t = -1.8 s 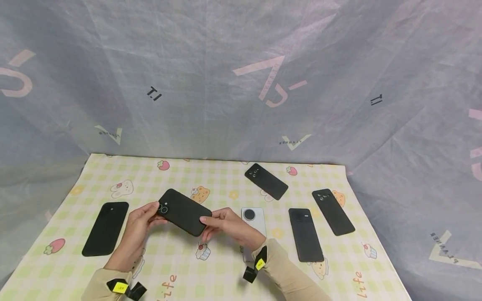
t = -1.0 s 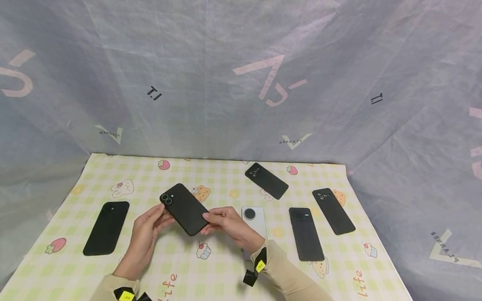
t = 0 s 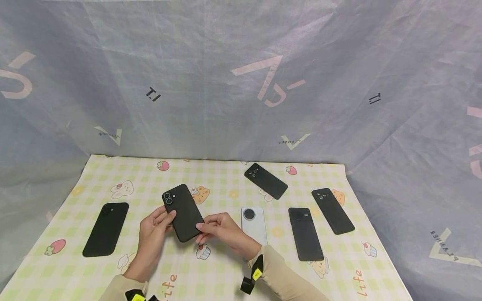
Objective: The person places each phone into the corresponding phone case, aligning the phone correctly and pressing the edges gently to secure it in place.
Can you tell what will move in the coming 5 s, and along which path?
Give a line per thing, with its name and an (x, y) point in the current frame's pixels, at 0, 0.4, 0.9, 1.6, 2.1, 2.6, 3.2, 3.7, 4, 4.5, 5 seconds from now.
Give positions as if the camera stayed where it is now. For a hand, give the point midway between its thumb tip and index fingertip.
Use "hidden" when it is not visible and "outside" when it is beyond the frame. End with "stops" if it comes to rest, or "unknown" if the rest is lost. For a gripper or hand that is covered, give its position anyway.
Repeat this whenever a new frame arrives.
dual-camera phone in black case: (184, 212) (184, 213) (181, 216) (181, 219) stops
right hand: (196, 230) (203, 226) (230, 206) (264, 185) (269, 178) (271, 174) (271, 183) (271, 184) (271, 183) (271, 178) (274, 180)

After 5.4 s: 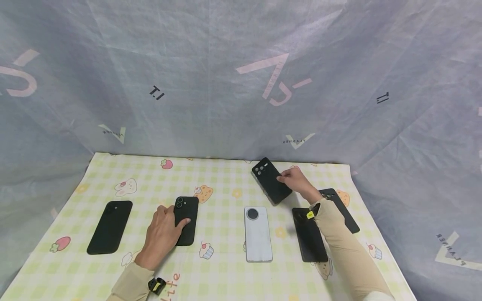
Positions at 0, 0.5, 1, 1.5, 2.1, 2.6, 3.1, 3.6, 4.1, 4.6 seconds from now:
black case with camera cutouts: (272, 181) (275, 183) (277, 187) (276, 196) (275, 207) (277, 211) stops
left hand: (180, 215) (179, 213) (178, 214) (185, 217) (220, 218) (238, 207) (249, 202) (252, 211) (253, 219) (253, 222)
right hand: (280, 180) (283, 182) (285, 187) (285, 195) (283, 207) (284, 212) stops

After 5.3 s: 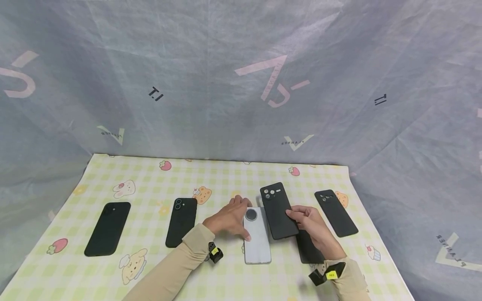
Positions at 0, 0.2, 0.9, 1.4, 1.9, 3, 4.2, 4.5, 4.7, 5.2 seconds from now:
black case with camera cutouts: (279, 211) (279, 210) (282, 208) (282, 208) (281, 209) (273, 211) (259, 218) (258, 219) stops
white phone with round camera: (257, 235) (257, 234) (258, 234) (257, 235) (253, 235) (249, 228) (250, 225) stops
left hand: (252, 223) (253, 222) (254, 220) (249, 221) (246, 223) (244, 211) (242, 201) stops
right hand: (287, 212) (287, 212) (289, 210) (290, 210) (289, 211) (280, 213) (266, 220) (265, 221) (265, 221) (262, 223)

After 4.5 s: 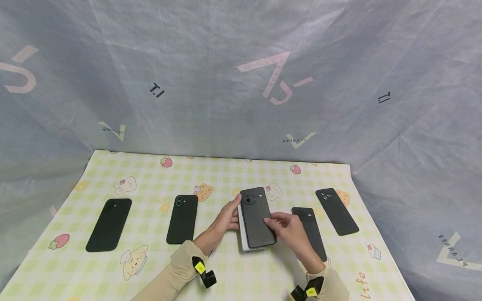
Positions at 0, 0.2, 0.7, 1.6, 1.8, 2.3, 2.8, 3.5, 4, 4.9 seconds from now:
black case with camera cutouts: (258, 217) (258, 217) (255, 219) (253, 219) (253, 219) (250, 213) (244, 208) (246, 210) (250, 216) (249, 229)
left hand: (242, 200) (242, 200) (244, 201) (246, 205) (246, 205) (241, 200) (231, 198) (234, 201) (230, 198) (235, 209)
right hand: (266, 219) (266, 219) (263, 221) (259, 223) (259, 223) (258, 222) (258, 220) (262, 219) (267, 222) (270, 230)

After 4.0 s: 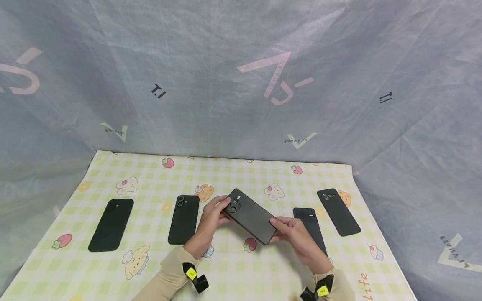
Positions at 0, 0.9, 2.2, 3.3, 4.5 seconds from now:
black case with camera cutouts: (252, 217) (251, 230) (251, 222) (251, 222) (253, 217)
left hand: (231, 198) (236, 209) stops
right hand: (268, 222) (271, 231) (272, 216) stops

